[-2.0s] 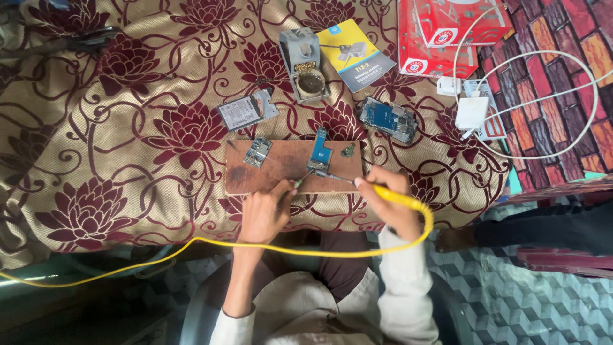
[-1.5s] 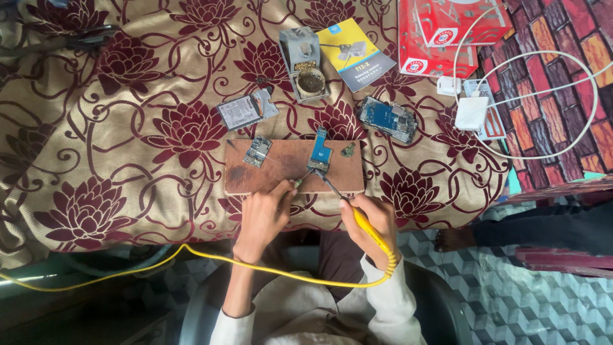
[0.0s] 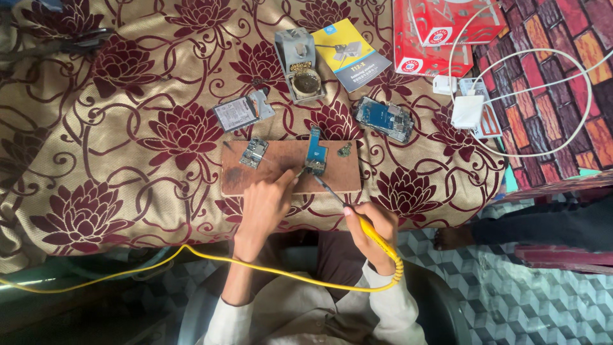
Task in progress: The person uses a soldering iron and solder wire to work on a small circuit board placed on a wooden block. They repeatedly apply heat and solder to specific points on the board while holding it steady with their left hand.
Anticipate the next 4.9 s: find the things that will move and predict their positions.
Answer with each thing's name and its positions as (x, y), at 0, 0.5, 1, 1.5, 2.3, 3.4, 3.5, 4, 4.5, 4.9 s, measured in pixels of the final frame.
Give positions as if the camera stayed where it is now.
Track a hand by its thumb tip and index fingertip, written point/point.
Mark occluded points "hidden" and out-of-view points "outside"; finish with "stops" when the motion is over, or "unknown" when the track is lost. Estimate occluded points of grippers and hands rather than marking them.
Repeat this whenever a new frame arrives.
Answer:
blue L-shaped circuit board: (316, 153) (312, 152) (309, 152) (300, 165) stops
left hand: (293, 180)/(296, 171) (289, 182)/(292, 173) (289, 181)/(294, 172) (291, 192)/(292, 184) (293, 189)/(296, 180) (288, 187)/(290, 180) stops
right hand: (348, 209)/(357, 214) (353, 209)/(362, 215) (351, 209)/(359, 215) (355, 205)/(362, 212) (351, 207)/(360, 215) (352, 206)/(361, 216) stops

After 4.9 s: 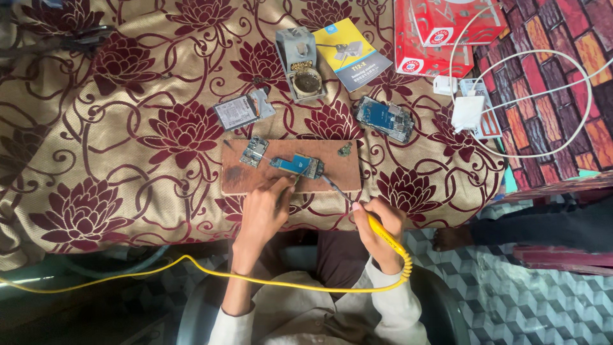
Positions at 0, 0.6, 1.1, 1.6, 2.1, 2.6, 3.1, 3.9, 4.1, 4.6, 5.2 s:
yellow soldering iron: (365, 213) (365, 213) (367, 212) (365, 208) (364, 204) (365, 203) (365, 204) (366, 203) (360, 207) (371, 203) (370, 200)
right hand: (356, 204)/(367, 217) (355, 205)/(365, 218) (359, 205)/(369, 218) (357, 200)/(367, 213) (351, 195)/(361, 206) (353, 194)/(363, 207) (353, 196)/(363, 208) (354, 196)/(364, 208) (349, 197)/(357, 207) (359, 201)/(366, 196) (361, 199)/(366, 193)

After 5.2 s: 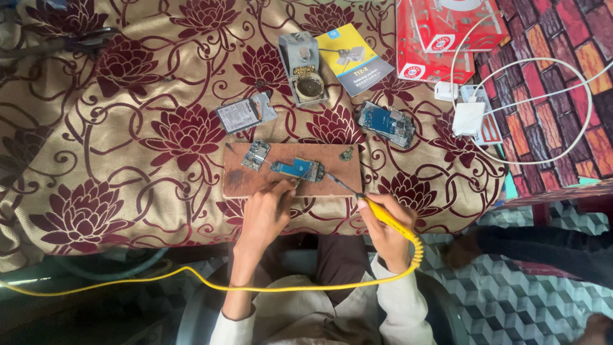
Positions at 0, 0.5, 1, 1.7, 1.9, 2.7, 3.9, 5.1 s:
yellow soldering iron: (371, 203) (368, 202) (362, 187) (356, 177) (348, 178) (379, 201) (376, 211) (379, 208)
right hand: (362, 202)/(367, 196) (358, 196)/(363, 194) (350, 184)/(358, 189) (343, 175)/(356, 181) (335, 174)/(351, 181) (369, 197)/(375, 199) (368, 207)/(374, 213) (377, 206)/(381, 214)

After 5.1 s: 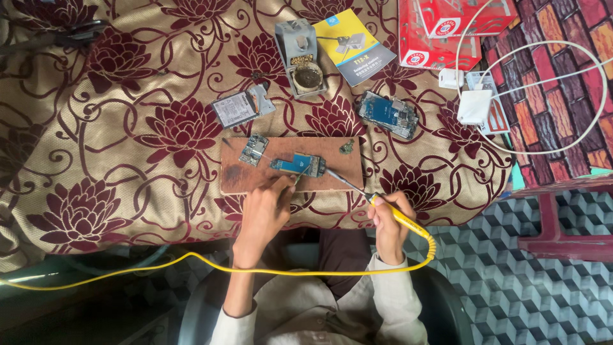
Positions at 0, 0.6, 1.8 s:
yellow soldering iron: (379, 201) (379, 201) (367, 192)
right hand: (378, 200)/(381, 207) (380, 200)/(382, 208) (357, 187)/(366, 193)

